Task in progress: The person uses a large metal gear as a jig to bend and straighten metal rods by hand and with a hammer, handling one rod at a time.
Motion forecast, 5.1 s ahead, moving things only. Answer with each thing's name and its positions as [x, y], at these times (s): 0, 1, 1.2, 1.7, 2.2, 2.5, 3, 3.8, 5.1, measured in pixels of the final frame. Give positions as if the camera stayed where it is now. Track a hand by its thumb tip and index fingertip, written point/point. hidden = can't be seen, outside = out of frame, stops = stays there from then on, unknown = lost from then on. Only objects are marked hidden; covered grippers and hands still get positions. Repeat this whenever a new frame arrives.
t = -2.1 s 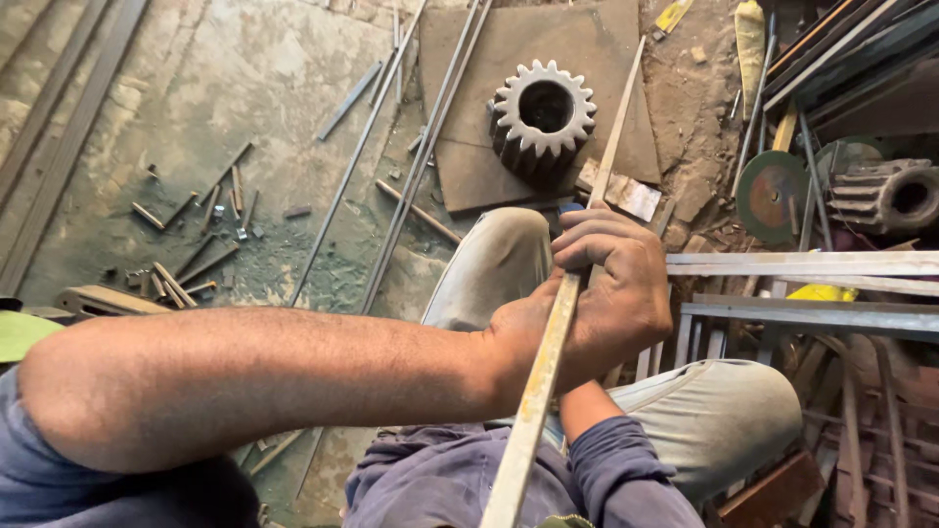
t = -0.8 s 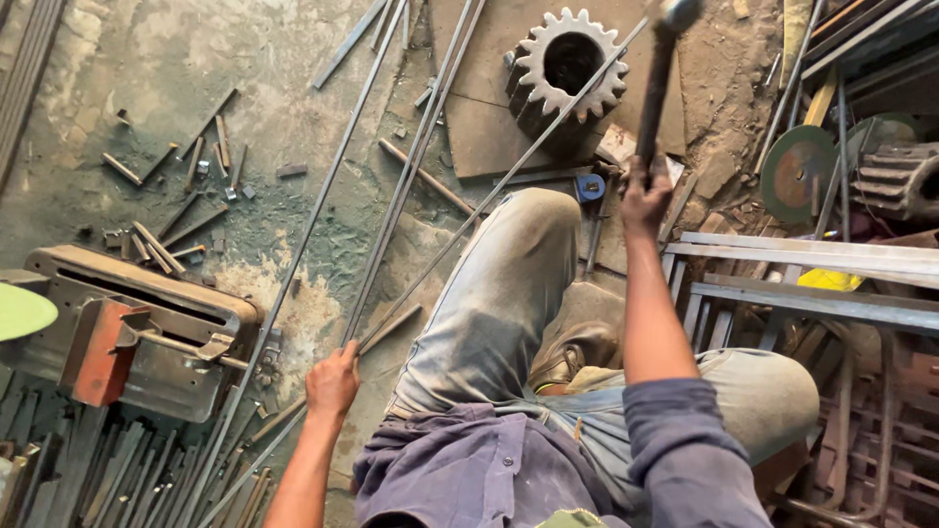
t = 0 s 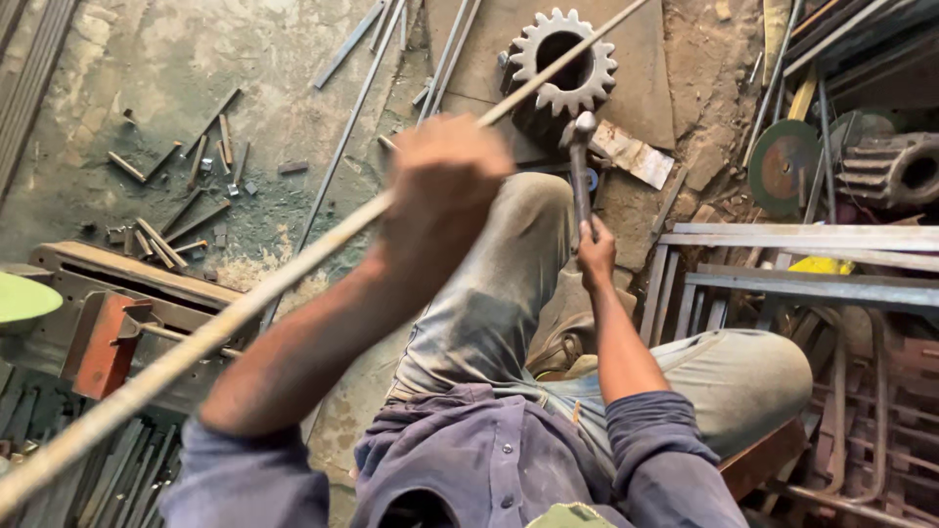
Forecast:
hammer: [582, 179] [616, 143] [660, 81] [625, 70] [635, 63] [597, 78] [601, 75] [558, 166] [541, 167]
long square metal rod: [403, 191] [394, 252] [406, 253] [409, 265] [422, 256] [427, 252] [429, 249] [521, 135] outside
left hand: [444, 159]/[443, 173] [361, 286]/[363, 278] [350, 315]/[349, 310] [303, 379]/[307, 363] [282, 423]/[282, 409] [279, 431]/[277, 416] [275, 437]/[274, 418] [446, 236]/[451, 239] [898, 57]/[935, 107]
right hand: [582, 224]/[585, 217] [611, 197]/[596, 217] [635, 156]/[618, 171] [618, 125]/[602, 140] [625, 117]/[609, 137] [612, 116]/[600, 140] [615, 115]/[606, 132] [575, 256]/[570, 260] [565, 262]/[566, 272]

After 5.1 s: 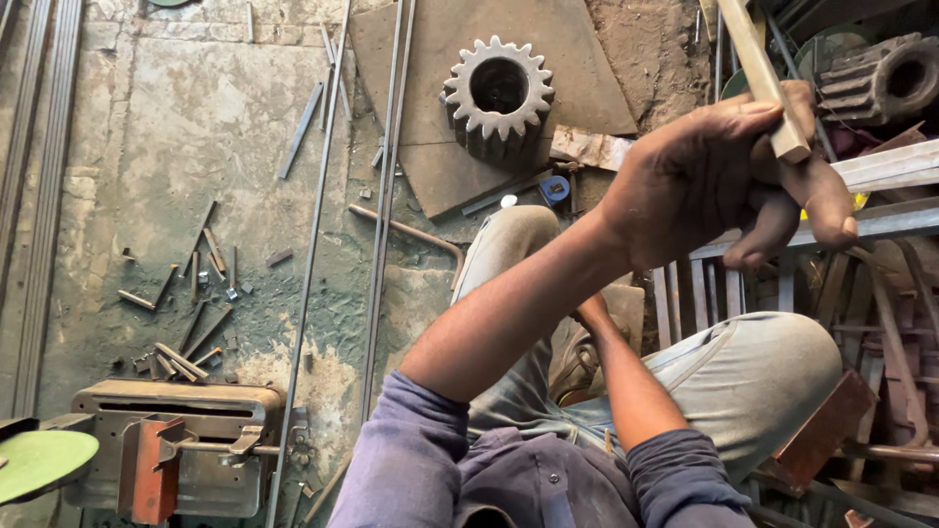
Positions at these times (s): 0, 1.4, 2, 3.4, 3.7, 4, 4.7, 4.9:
hammer: [511, 202] [517, 200] [582, 95] [539, 210] [519, 207] [531, 204] [558, 237] [558, 236]
long square metal rod: [748, 51] [454, 105] [405, 180] [273, 338] [227, 327] [262, 291] [287, 230] [287, 230]
long square metal rod: [386, 220] [386, 220] [386, 220] [386, 220] [386, 220] [386, 220] [388, 206] [390, 193]
left hand: [747, 112]/[799, 148] [450, 243]/[455, 255] [386, 376]/[386, 393] [346, 407]/[347, 418] [292, 329]/[288, 337] [304, 326]/[289, 311] [385, 330]/[367, 326] [383, 327]/[374, 331]
right hand: [559, 287]/[563, 296] [560, 280]/[559, 290] [588, 154]/[575, 173] [551, 251]/[549, 264] [540, 277]/[539, 284] [553, 276]/[555, 273] [574, 249]/[580, 239] [576, 247]/[580, 240]

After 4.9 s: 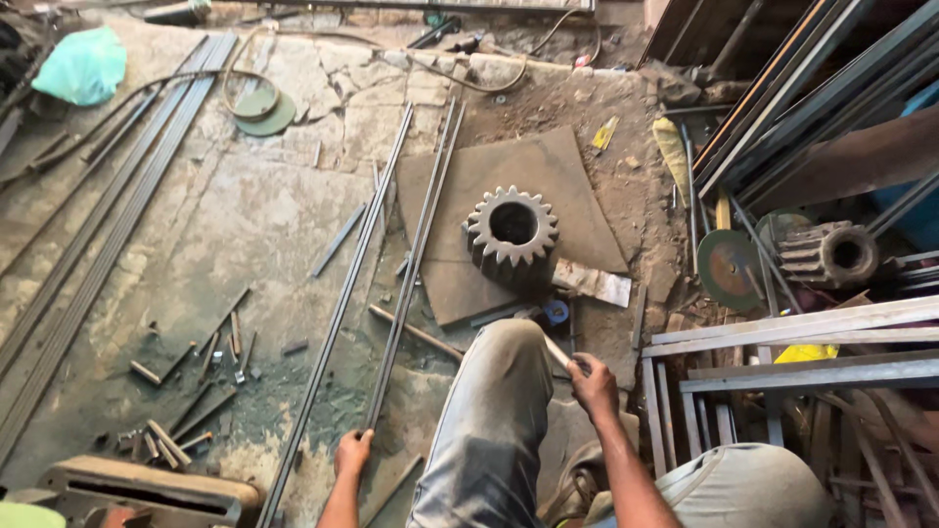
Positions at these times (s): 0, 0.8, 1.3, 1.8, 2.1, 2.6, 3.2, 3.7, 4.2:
hammer: [555, 349] [556, 367] [561, 309] [562, 197] [563, 262] [514, 307] [532, 348] [548, 385] hidden
long square metal rod: [406, 293] [422, 322] [440, 366] [435, 368] [442, 369] [494, 242] [582, 297] [684, 294] [637, 270]
left hand: [373, 422]/[363, 426] [347, 520]/[341, 527] outside outside outside [428, 361]/[427, 378] [576, 437]/[602, 407] [694, 385]/[738, 415] [627, 355]/[666, 384]
right hand: [571, 362]/[576, 356] [561, 381]/[561, 368] [563, 351]/[560, 366] [568, 246]/[571, 250] [563, 305]/[570, 309] [554, 397]/[549, 391] [550, 394]/[551, 390] stops

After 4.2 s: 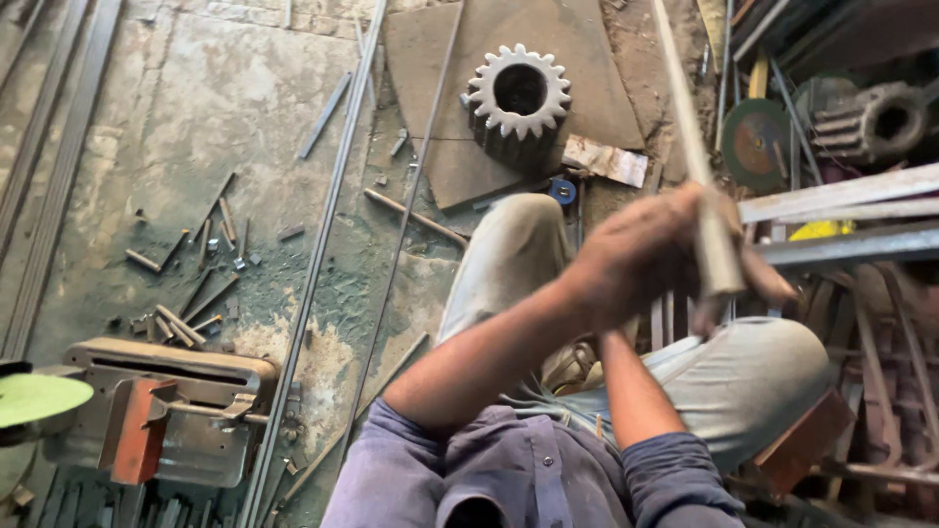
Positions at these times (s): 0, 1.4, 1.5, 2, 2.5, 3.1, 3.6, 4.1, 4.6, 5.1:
hammer: hidden [601, 44] [601, 46] [565, 142] [533, 164] [531, 177] [611, 69] [581, 77] [568, 125] [526, 183]
long square metal rod: [684, 103] [459, 186] [459, 188] [437, 191] [512, 182] [426, 182] [441, 216] [436, 238] [447, 225] [473, 150]
left hand: [670, 190]/[709, 221] [387, 305]/[377, 312] [379, 316]/[370, 322] [355, 291]/[344, 302] [520, 127]/[502, 136] [380, 232]/[378, 230] [348, 352]/[347, 341] [316, 404]/[316, 396] [322, 425]/[313, 413] [410, 295]/[403, 306]
right hand: [560, 269]/[558, 271] [593, 108]/[586, 118] [589, 113]/[584, 120] [574, 180]/[576, 196] [563, 242]/[557, 249] [551, 255]/[544, 262] [595, 148]/[586, 154] [586, 132]/[573, 146] [577, 171]/[569, 197] [559, 256]/[554, 266]

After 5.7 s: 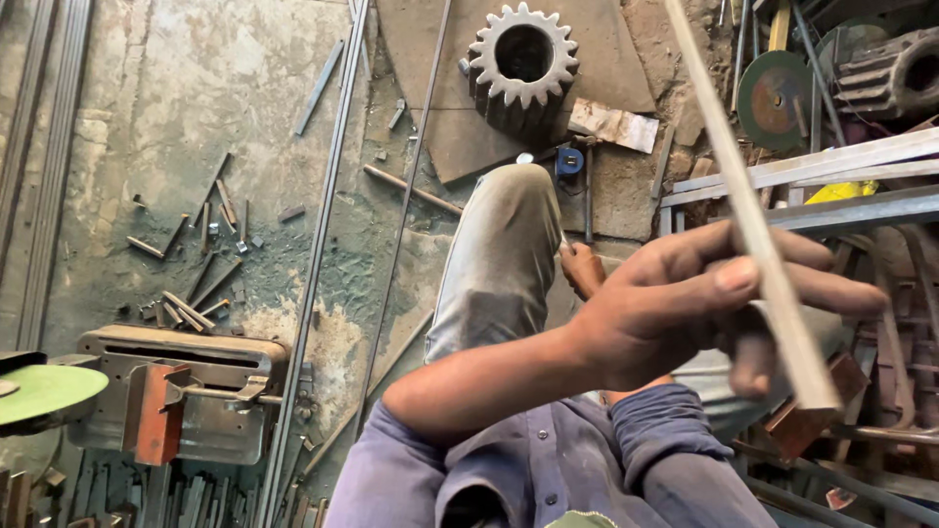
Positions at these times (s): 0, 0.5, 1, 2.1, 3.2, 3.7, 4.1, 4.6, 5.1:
hammer: [560, 235] [558, 235] [527, 169] [582, 63] [528, 162] [527, 152] [539, 145] [616, 114] [579, 69]
long square metal rod: [725, 147] [760, 131] [619, 124] [497, 148] [612, 60] [721, 20] [685, 10] [524, 93] [533, 68]
left hand: [738, 263]/[789, 261] [782, 230]/[809, 266] [594, 167]/[642, 199] [429, 309]/[424, 313] [587, 142]/[623, 116] [717, 62]/[763, 96] [655, 73]/[688, 86] [470, 218]/[474, 225] [483, 165]/[484, 172]
right hand: [565, 247]/[565, 256] [560, 241]/[565, 261] [560, 247]/[559, 250] [591, 121]/[589, 140] [566, 249]/[570, 262] [580, 234]/[569, 228] [570, 237]/[564, 232] [616, 185]/[607, 195] [590, 122]/[588, 140]

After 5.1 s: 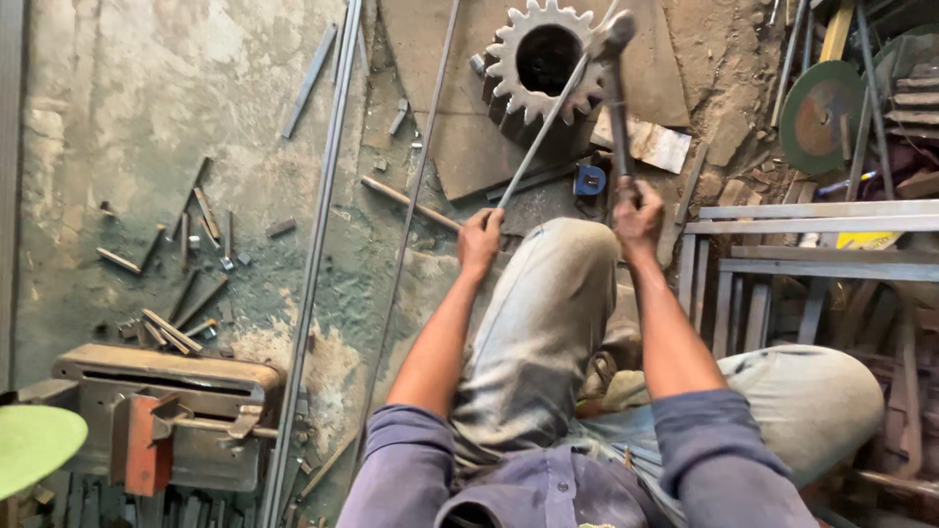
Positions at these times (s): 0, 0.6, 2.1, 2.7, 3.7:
hammer: [618, 114] [613, 153] hidden hidden [648, 79]
long square metal rod: [560, 103] [582, 69] outside outside [506, 177]
left hand: [499, 210]/[499, 214] [524, 173]/[521, 177] outside outside [419, 369]/[411, 362]
right hand: [628, 177]/[622, 192] [617, 211]/[619, 223] [599, 305]/[589, 310] [594, 303]/[586, 300] [631, 165]/[623, 173]

